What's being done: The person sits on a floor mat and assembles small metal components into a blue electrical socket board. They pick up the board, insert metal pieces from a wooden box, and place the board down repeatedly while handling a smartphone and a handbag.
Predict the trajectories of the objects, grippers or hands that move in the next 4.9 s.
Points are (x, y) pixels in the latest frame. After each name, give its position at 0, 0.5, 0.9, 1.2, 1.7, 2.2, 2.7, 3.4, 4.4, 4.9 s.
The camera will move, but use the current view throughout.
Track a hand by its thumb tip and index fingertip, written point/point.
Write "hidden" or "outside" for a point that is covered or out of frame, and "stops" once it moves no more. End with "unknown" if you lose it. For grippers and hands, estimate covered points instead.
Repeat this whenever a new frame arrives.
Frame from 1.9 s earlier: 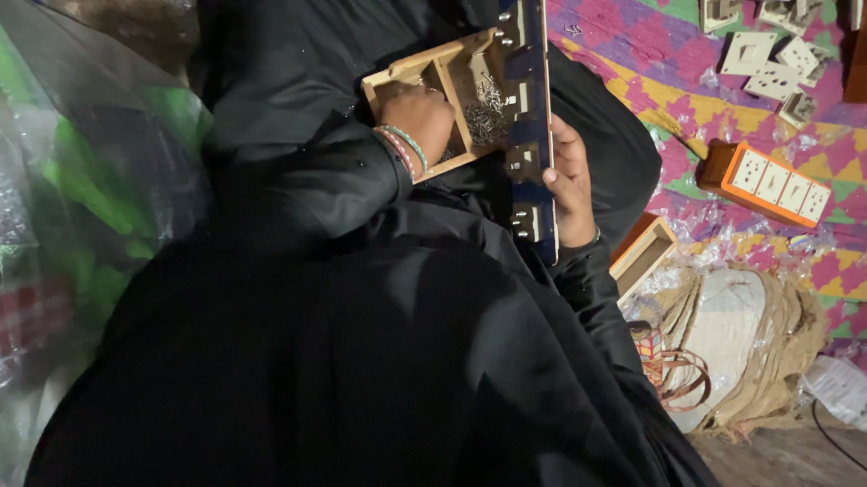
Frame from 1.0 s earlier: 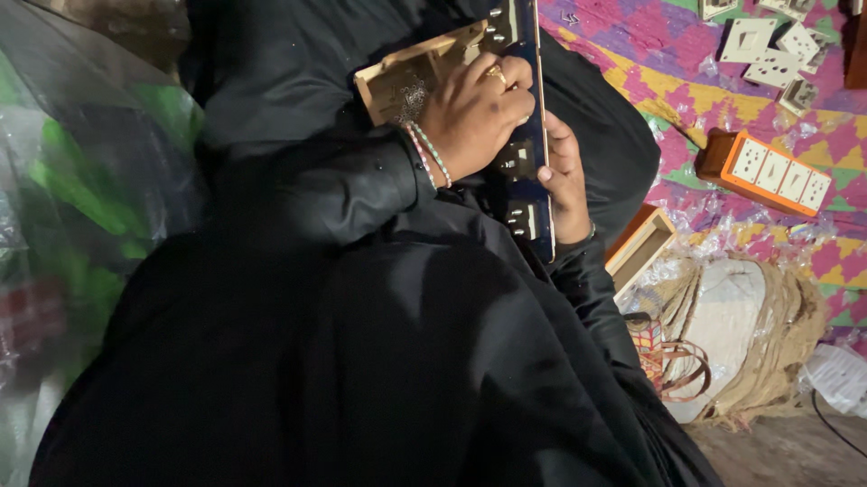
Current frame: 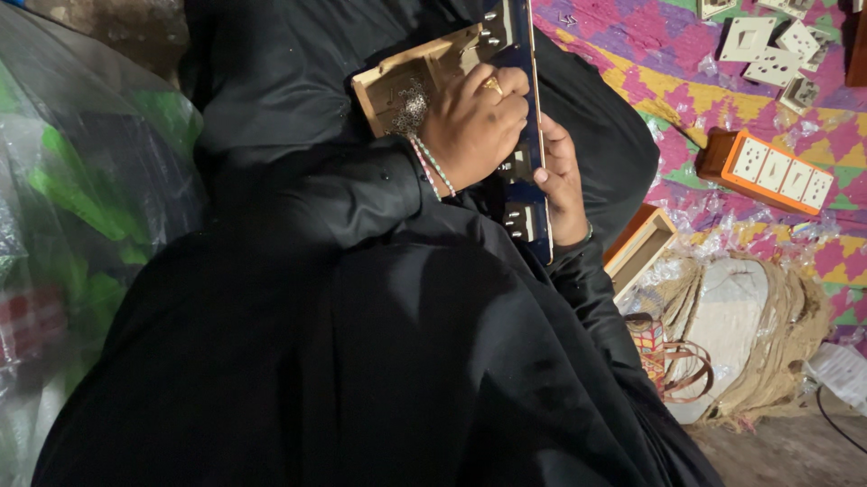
left hand: (523, 119)/(516, 119) (522, 120)/(515, 117) (522, 126)/(517, 120) (523, 124)/(517, 120) (522, 120)/(515, 118) (522, 123)/(518, 122) (506, 131)/(518, 126) (516, 123)/(509, 119) (502, 132)/(514, 127) (502, 141)/(516, 132)

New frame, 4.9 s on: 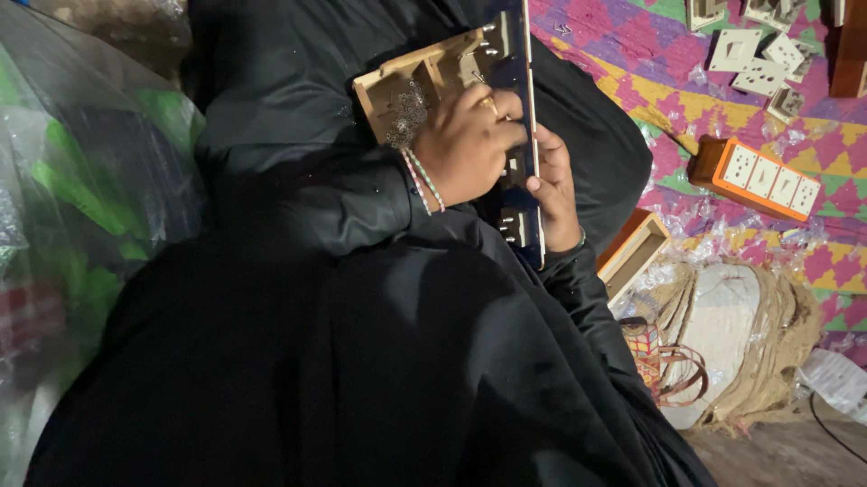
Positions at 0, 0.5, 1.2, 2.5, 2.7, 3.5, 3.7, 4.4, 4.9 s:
left hand: (502, 144)/(515, 136) (409, 132)/(402, 129) (435, 126)/(435, 125) (518, 138)/(512, 138) (519, 142)/(514, 140) (504, 147)/(518, 148) (504, 144)/(517, 146) (503, 142)/(514, 141) (426, 134)/(422, 129)

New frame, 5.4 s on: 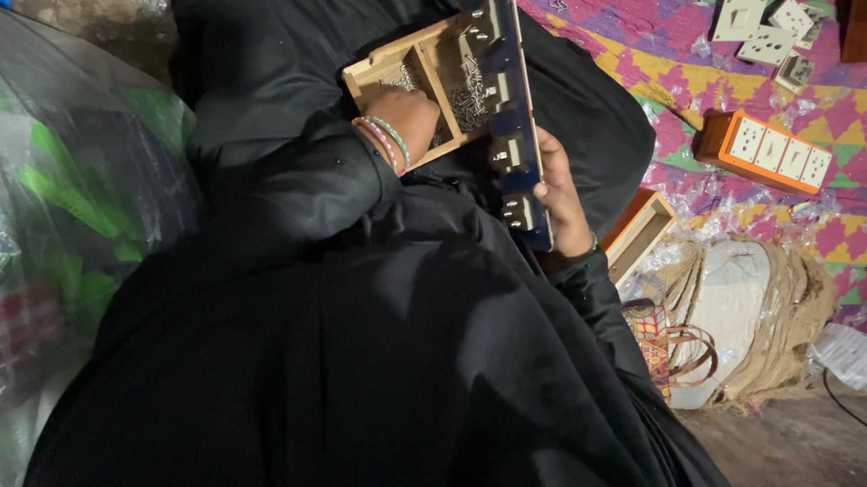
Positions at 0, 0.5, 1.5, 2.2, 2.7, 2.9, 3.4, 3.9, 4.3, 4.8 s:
left hand: (423, 126)/(423, 121) (490, 143)/(484, 142) (524, 162)/(521, 161) (522, 167)/(515, 163) (522, 179)/(526, 171) (513, 174)/(524, 165) (511, 172)/(523, 164) (507, 183)/(524, 171) (497, 141)/(503, 134) (409, 125)/(404, 126)
right hand: (534, 185)/(523, 126) (533, 195)/(534, 155) (543, 192)/(541, 166) (546, 193)/(544, 168) (548, 190)/(545, 166) (548, 190)/(546, 166) (545, 190)/(545, 165) (543, 191)/(543, 167) (543, 192)/(542, 164) (550, 206)/(549, 159)

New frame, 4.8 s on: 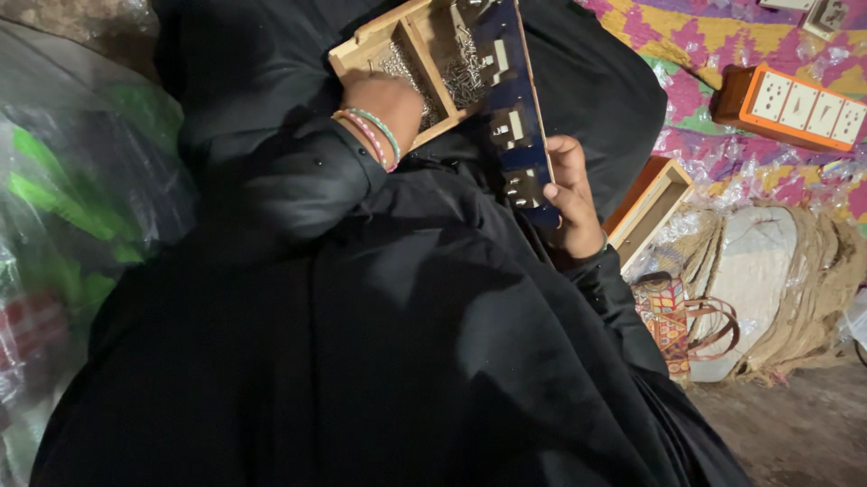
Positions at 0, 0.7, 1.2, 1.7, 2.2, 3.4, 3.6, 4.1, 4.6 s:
left hand: (401, 114)/(396, 116) (422, 105)/(423, 101) (446, 107)/(442, 106) (524, 162)/(522, 160) (525, 157)/(526, 160) (523, 165)/(516, 156) (524, 166)/(516, 160) (526, 168)/(517, 158) (528, 163)/(523, 161)
right hand: (547, 189)/(544, 140) (539, 207)/(541, 154) (541, 201)/(545, 167) stops

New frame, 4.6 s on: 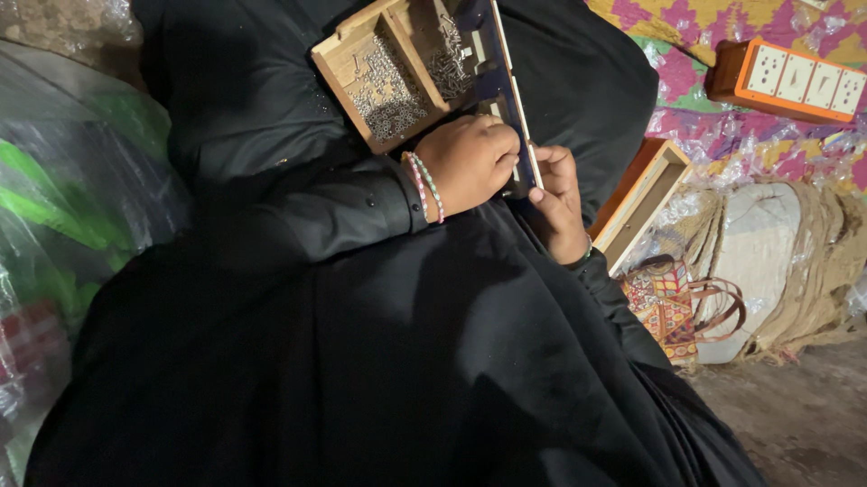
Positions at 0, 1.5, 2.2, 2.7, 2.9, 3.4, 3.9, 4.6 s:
left hand: (516, 154)/(511, 153) (502, 162)/(517, 154) (501, 162)/(519, 154) (500, 163)/(518, 152) (501, 162)/(516, 154) (497, 162)/(510, 152) (497, 160)/(511, 149) (395, 101)/(395, 90)
right hand: (533, 191)/(535, 152) (533, 191)/(536, 150) (534, 189)/(534, 148) (535, 189)/(535, 147) (535, 190)/(534, 149) (511, 208)/(531, 148) (522, 208)/(547, 188) (531, 208)/(554, 197)

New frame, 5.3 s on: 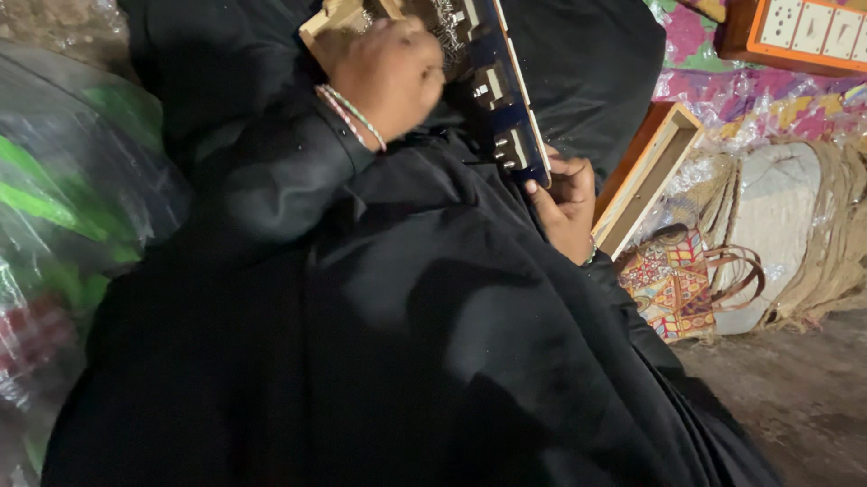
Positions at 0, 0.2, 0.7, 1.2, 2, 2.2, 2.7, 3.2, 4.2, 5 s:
left hand: (437, 69)/(431, 63) (509, 144)/(506, 136) (528, 158)/(535, 154) (525, 161)/(531, 151) (527, 173)/(533, 146) (528, 175)/(530, 151) (528, 164)/(524, 150) (526, 172)/(532, 150) stops

